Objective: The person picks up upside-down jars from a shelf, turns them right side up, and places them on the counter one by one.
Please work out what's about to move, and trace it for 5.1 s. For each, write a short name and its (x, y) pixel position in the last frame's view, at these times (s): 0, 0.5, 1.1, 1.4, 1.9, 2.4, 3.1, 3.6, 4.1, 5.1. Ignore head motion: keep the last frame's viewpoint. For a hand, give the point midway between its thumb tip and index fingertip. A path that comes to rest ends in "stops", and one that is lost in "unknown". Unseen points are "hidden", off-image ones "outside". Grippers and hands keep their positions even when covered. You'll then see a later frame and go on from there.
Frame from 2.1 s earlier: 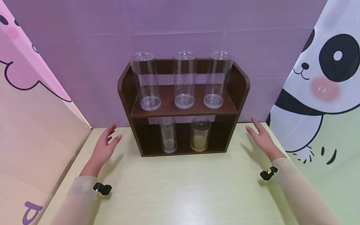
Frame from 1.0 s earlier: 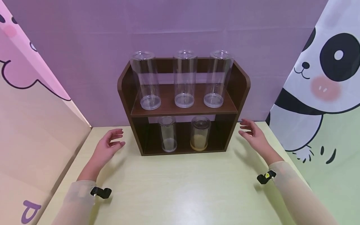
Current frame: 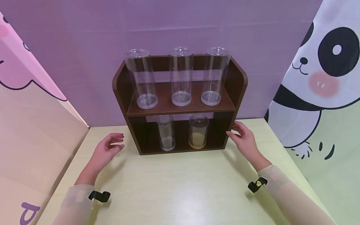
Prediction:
slim clear jar with translucent lid: (166, 133) (166, 133) (166, 133) (166, 133) (166, 133) (166, 133) (166, 132) (166, 132) (167, 136) (175, 150)
left hand: (121, 140) (123, 140) (132, 145) (144, 148) (154, 148) (157, 144) (161, 138) (162, 139) (163, 143) (169, 157)
right hand: (222, 126) (221, 126) (222, 126) (221, 126) (222, 126) (221, 126) (221, 126) (221, 126) (221, 126) (223, 133)

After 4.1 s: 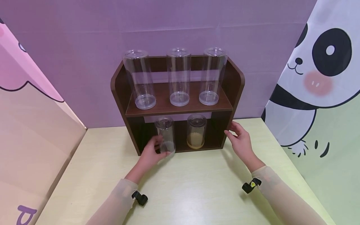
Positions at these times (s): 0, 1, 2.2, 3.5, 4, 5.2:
slim clear jar with translucent lid: (166, 136) (173, 150) (186, 157) (186, 154) (185, 152) (182, 150)
left hand: (162, 144) (168, 157) (179, 163) (175, 163) (166, 157) (159, 150)
right hand: (219, 126) (221, 133) (179, 144) (188, 142) (196, 144) (196, 148)

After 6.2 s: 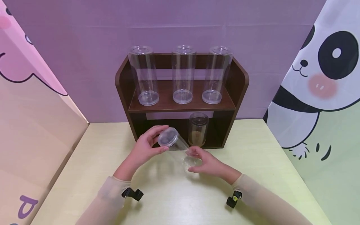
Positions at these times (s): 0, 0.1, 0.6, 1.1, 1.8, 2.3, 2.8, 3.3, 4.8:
slim clear jar with translucent lid: (180, 150) (180, 151) (179, 152) (178, 152) (166, 151) (153, 150) (144, 148) stops
left hand: (165, 137) (166, 137) (173, 137) (173, 138) (161, 138) (146, 137) (136, 136) (134, 135) (132, 137)
right hand: (183, 159) (181, 160) (175, 163) (173, 162) (177, 161) (179, 159) stops

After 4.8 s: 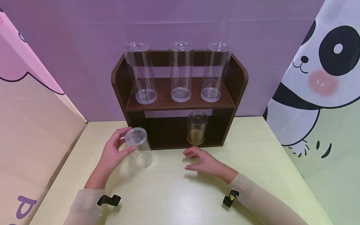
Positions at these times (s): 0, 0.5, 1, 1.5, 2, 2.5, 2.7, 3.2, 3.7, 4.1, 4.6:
left hand: (130, 136) (123, 129) (120, 119) (120, 111) (121, 105) stops
right hand: (180, 159) (180, 160) (181, 160) (181, 161) (181, 161) (182, 161) (184, 158) (194, 142) (194, 133) (192, 133) (190, 137)

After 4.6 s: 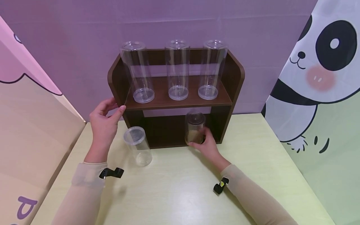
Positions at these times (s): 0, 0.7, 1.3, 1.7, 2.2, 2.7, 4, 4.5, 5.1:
clear jar with tan lid: (195, 129) (186, 139) (181, 146) (179, 147) (179, 148) (178, 149) (177, 150) (179, 151) (186, 151)
left hand: (118, 102) (119, 103) (119, 103) (115, 105) (145, 120) (169, 134) (171, 140) (167, 146) (165, 150)
right hand: (189, 135) (183, 146) (178, 152) (177, 155) (176, 156) (175, 157) (176, 156) (182, 155) (189, 150)

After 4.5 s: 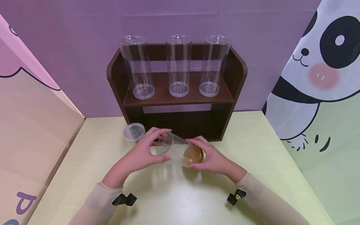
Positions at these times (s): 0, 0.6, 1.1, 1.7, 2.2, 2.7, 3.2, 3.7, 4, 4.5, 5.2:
clear jar with tan lid: (179, 149) (186, 148) (186, 147) (185, 145) (184, 144) (184, 145) (182, 147) (181, 149) (180, 149) (181, 149) (174, 144)
left hand: (167, 143) (165, 147) (164, 148) (163, 147) (165, 148) (167, 152) (170, 153) (174, 158) (175, 157) (169, 156) (157, 164)
right hand: (182, 153) (189, 147) (192, 144) (196, 140) (197, 137) (192, 136) (185, 135) (179, 136) (178, 137) (178, 138) (170, 133)

